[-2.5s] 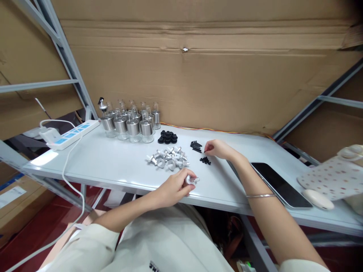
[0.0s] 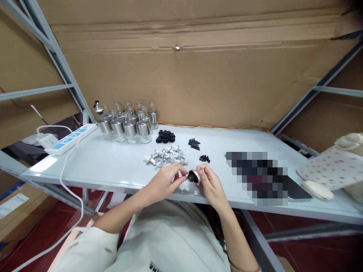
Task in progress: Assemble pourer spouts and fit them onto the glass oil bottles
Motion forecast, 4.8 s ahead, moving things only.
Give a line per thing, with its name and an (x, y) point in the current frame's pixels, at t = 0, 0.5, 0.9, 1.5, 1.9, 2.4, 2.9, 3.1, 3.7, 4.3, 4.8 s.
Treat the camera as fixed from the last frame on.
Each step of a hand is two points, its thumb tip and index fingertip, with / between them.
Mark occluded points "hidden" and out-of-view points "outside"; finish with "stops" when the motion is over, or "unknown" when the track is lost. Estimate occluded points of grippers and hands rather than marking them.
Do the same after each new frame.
silver metal pourer spout: (196, 175) (193, 171) (192, 172) (192, 172) (192, 176) (189, 177) (185, 178) (185, 177) (189, 177) (193, 183) (192, 178)
black ribbed rubber stopper: (191, 177) (188, 170) (187, 171) (187, 172) (187, 175) (185, 177) (182, 177) (182, 177) (184, 176) (188, 181) (187, 178)
left hand: (186, 177)/(186, 178) (184, 173)/(186, 168) (181, 169)/(183, 172) (186, 176)/(189, 169) (188, 179)/(186, 175) (185, 175)/(181, 176) (176, 171)/(176, 179) (180, 170)/(177, 180) (185, 172)/(181, 178) (188, 182)/(185, 181) (183, 173)/(181, 177)
right hand: (199, 168)/(197, 175) (195, 170)/(195, 171) (196, 169)/(193, 170) (193, 170)/(192, 173) (193, 172)/(191, 182) (190, 176)/(187, 181) (188, 180)/(184, 180) (190, 179)/(185, 176) (190, 180)/(188, 181) (198, 175)/(206, 194) (192, 178)/(190, 186)

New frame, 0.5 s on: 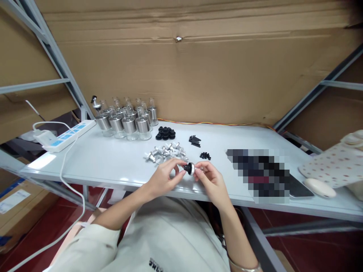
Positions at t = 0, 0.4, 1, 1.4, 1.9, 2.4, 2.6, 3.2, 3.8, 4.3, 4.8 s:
silver metal pourer spout: (193, 169) (193, 170) (192, 170) (192, 174) (190, 175) (185, 176) (185, 175) (189, 175) (194, 181) (192, 176) (190, 174)
black ribbed rubber stopper: (188, 168) (188, 169) (187, 170) (187, 173) (185, 175) (182, 175) (182, 175) (184, 174) (189, 180) (187, 176) (185, 174)
left hand: (184, 171)/(186, 166) (181, 167)/(183, 169) (186, 174)/(189, 166) (188, 177)/(186, 173) (185, 173)/(181, 174) (176, 169)/(176, 177) (180, 168)/(176, 178) (185, 170)/(181, 176) (188, 180)/(185, 179) (183, 171)/(181, 175) (181, 165)/(178, 175)
right hand: (195, 168)/(195, 169) (197, 167)/(193, 168) (193, 168)/(192, 171) (194, 170)/(192, 180) (190, 174)/(187, 179) (188, 178)/(184, 178) (190, 177)/(185, 174) (190, 178)/(188, 179) (198, 173)/(207, 192) (192, 176)/(191, 184) (191, 178)/(186, 177)

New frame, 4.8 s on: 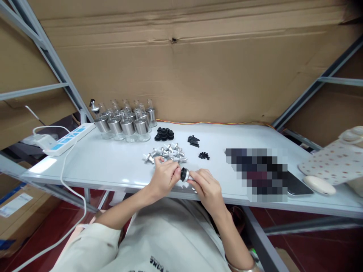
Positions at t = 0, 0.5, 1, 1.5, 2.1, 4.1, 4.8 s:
silver metal pourer spout: (188, 175) (190, 174) (210, 164) (207, 164) (206, 165) hidden hidden
black ribbed rubber stopper: (183, 175) (183, 172) (168, 145) (162, 120) hidden hidden hidden
glass oil bottle with steel sleeve: (102, 125) (102, 125) (102, 125) (102, 125) (102, 125) hidden (105, 150)
silver metal pourer spout: (95, 108) (95, 108) (95, 108) (95, 108) (95, 108) hidden (92, 129)
black spout flip lid: (92, 102) (92, 102) (92, 102) (92, 102) (92, 102) hidden (90, 120)
left hand: (179, 166)/(177, 175) (179, 167)/(179, 172) (166, 148)/(166, 144) (160, 120)/(163, 119) (159, 130)/(160, 129) unknown
right hand: (189, 179)/(184, 178) (195, 175)/(192, 184) (217, 166)/(208, 176) (214, 166)/(206, 176) (212, 166)/(205, 176) (180, 172)/(178, 175) (192, 164)/(189, 165)

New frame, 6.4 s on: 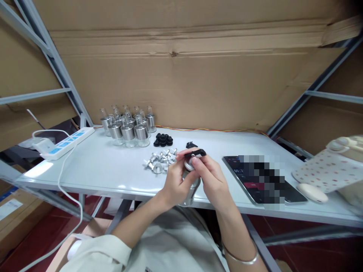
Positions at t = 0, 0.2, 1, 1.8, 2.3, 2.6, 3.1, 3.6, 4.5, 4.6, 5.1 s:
glass oil bottle with steel sleeve: (190, 189) (191, 188) (191, 183) (179, 177) (141, 154) (124, 143) (102, 129) stops
silver metal pourer spout: (191, 162) (191, 161) (194, 157) (209, 173) (205, 170) (204, 171) (204, 171) (194, 178) (184, 186) (184, 190) (185, 185)
black ribbed rubber stopper: hidden hidden hidden (208, 176) (203, 173) (203, 174) (202, 174) (194, 182) (183, 190) (183, 193) (184, 188)
black spout flip lid: (196, 153) (196, 153) (198, 145) (208, 166) (205, 164) (204, 163) (204, 164) (195, 167) (185, 176) (186, 179) (189, 177)
left hand: (198, 168)/(199, 157) (198, 168)/(198, 158) (202, 164)/(198, 156) (184, 161)/(184, 156) unknown
right hand: (192, 156)/(179, 156) (190, 156)/(180, 157) (194, 146)/(184, 147) (208, 164)/(209, 164) (206, 164)/(206, 164) (206, 164)/(205, 164) (205, 162)/(204, 164) (194, 167)/(194, 163) (185, 178)/(180, 171) (183, 182)/(180, 173) (189, 177)/(183, 180)

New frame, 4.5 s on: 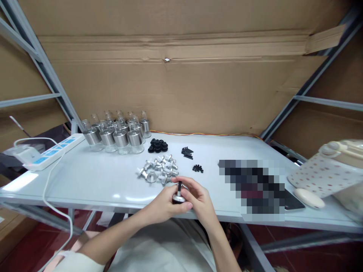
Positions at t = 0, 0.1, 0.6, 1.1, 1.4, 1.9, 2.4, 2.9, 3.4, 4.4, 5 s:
silver metal pourer spout: (179, 197) (179, 201) (180, 196) (182, 196) (182, 196) (184, 204) (185, 207) (184, 153) (174, 149) stops
black ribbed rubber stopper: (178, 202) (178, 205) (179, 200) (180, 199) (179, 199) (180, 209) (181, 211) hidden hidden hidden hidden
black spout flip lid: (180, 186) (181, 189) (184, 186) (184, 185) (184, 185) (188, 163) (190, 148) hidden hidden hidden hidden
small black spout plug: hidden hidden hidden hidden hidden (185, 189) (186, 191) (185, 143) (177, 143) (183, 150) hidden
left hand: (192, 204)/(189, 197) (194, 209)/(187, 207) (194, 205)/(187, 207) (192, 203)/(184, 206) (191, 203)/(187, 204) (194, 216)/(186, 211) (193, 220)/(188, 214) (189, 160)/(185, 155) (173, 155)/(176, 150) (180, 152)/(177, 153) (180, 153)/(177, 154)
right hand: (180, 188)/(175, 180) (178, 192)/(175, 183) (184, 187)/(178, 189) (187, 186)/(181, 193) (185, 186)/(179, 188) (191, 178)/(186, 184) (196, 146)/(193, 148) (190, 148)/(191, 146) (190, 145)/(187, 147) (184, 148)/(187, 153) (199, 163)/(197, 163)

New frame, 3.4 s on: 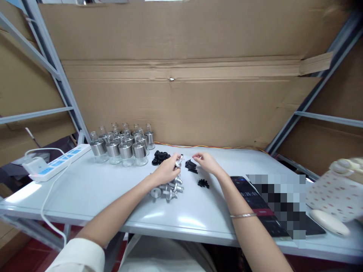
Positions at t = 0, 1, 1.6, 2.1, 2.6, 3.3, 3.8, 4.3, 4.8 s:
silver metal pourer spout: (179, 162) (181, 164) (180, 165) (181, 166) (183, 167) (186, 162) (188, 162) (185, 165) (180, 159)
small black spout plug: (181, 156) (187, 163) hidden hidden hidden hidden hidden hidden hidden
left hand: (178, 168)/(180, 163) (185, 166)/(181, 166) (185, 166)/(181, 167) (185, 168)/(181, 167) (186, 171)/(183, 165) (183, 166)/(184, 162) (181, 164)/(186, 160) (181, 167)/(181, 161) (180, 157)/(175, 161)
right hand: (194, 158)/(192, 160) (189, 161)/(192, 167) (204, 177)/(202, 177) (199, 173)/(202, 179) (186, 163)/(188, 168) (186, 162)/(187, 163) (187, 164)/(190, 168) (186, 163)/(190, 169) (182, 156)/(187, 165)

